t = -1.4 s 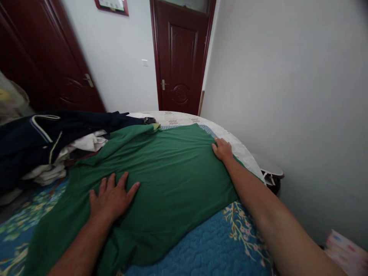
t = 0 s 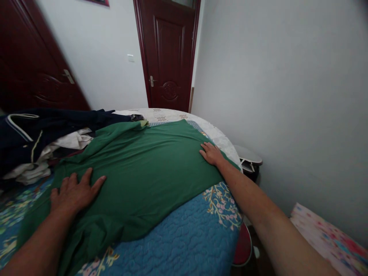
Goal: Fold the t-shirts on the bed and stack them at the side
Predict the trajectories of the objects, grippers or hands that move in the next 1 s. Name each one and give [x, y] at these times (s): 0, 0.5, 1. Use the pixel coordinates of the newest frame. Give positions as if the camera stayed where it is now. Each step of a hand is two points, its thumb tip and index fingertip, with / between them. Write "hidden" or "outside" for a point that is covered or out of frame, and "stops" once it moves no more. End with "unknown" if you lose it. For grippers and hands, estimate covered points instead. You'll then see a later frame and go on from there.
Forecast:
green t-shirt: [138, 167] [140, 170] [149, 168]
right hand: [200, 151]/[201, 145] [224, 159]/[222, 153] [241, 171]/[234, 161]

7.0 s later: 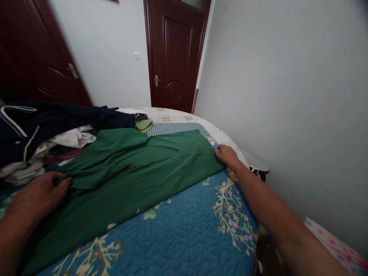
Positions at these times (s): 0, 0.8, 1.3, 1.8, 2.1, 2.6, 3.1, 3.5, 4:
right hand: [216, 149]/[217, 151] [222, 155]/[225, 158] [212, 149]/[210, 147] [206, 144]/[208, 143] [209, 141]/[209, 142] [194, 147]/[196, 145] [179, 175]/[183, 161] [221, 165]/[224, 158] [207, 167]/[207, 155]

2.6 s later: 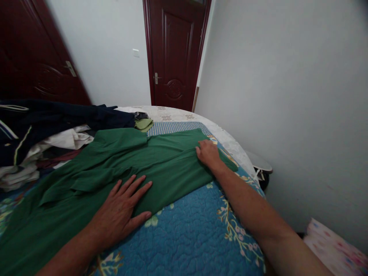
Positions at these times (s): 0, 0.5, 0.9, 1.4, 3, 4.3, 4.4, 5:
green t-shirt: [135, 172] [135, 173] [129, 175] [137, 181] [143, 177] [135, 181] [133, 177] [137, 181]
left hand: [148, 212]/[153, 184] [144, 197]/[142, 176] [124, 204]/[119, 182] [112, 206]/[103, 190] [63, 212]/[51, 207] [69, 185]/[72, 185] [72, 185]/[73, 185] [61, 191]/[66, 186]
right hand: [197, 148]/[199, 145] [182, 177]/[186, 162] [226, 167]/[228, 158] [212, 168]/[210, 156] unknown

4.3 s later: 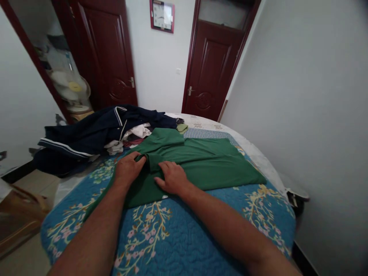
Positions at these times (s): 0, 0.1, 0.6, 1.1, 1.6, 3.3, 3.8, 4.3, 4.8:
left hand: [144, 157]/[142, 158] [145, 157]/[143, 158] [142, 158]/[142, 157] [141, 170]/[139, 175] [138, 165]/[131, 162] [143, 163]/[135, 157] [136, 164]/[136, 157] stops
right hand: [156, 178]/[159, 166] [152, 174]/[160, 163] [174, 156]/[171, 154] [178, 177]/[170, 177] [180, 168]/[175, 163] [175, 165]/[173, 164] [178, 165]/[172, 163] [178, 169]/[173, 162] [179, 169]/[175, 159]

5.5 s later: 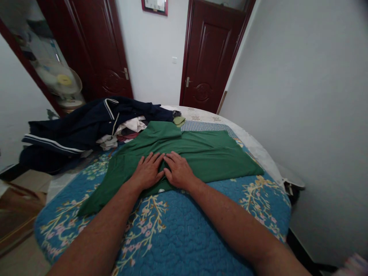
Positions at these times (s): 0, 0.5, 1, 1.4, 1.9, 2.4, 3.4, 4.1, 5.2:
green t-shirt: [173, 157] [171, 151] [171, 153] [174, 154] [174, 155] [174, 154] [174, 159] [175, 163] [170, 166]
left hand: [165, 170]/[165, 156] [162, 170]/[156, 155] [153, 173]/[143, 160] [154, 173]/[143, 160] [154, 172]/[142, 160] [173, 167]/[169, 156] [164, 161]/[159, 152] [163, 163]/[159, 154] [150, 147]/[142, 143]
right hand: [165, 169]/[164, 158] [168, 171]/[169, 157] [170, 173]/[174, 157] [191, 169]/[194, 155] [226, 158]/[230, 151] [225, 158]/[229, 151] [234, 156]/[238, 153] [180, 131]/[182, 130] [181, 167]/[174, 169]

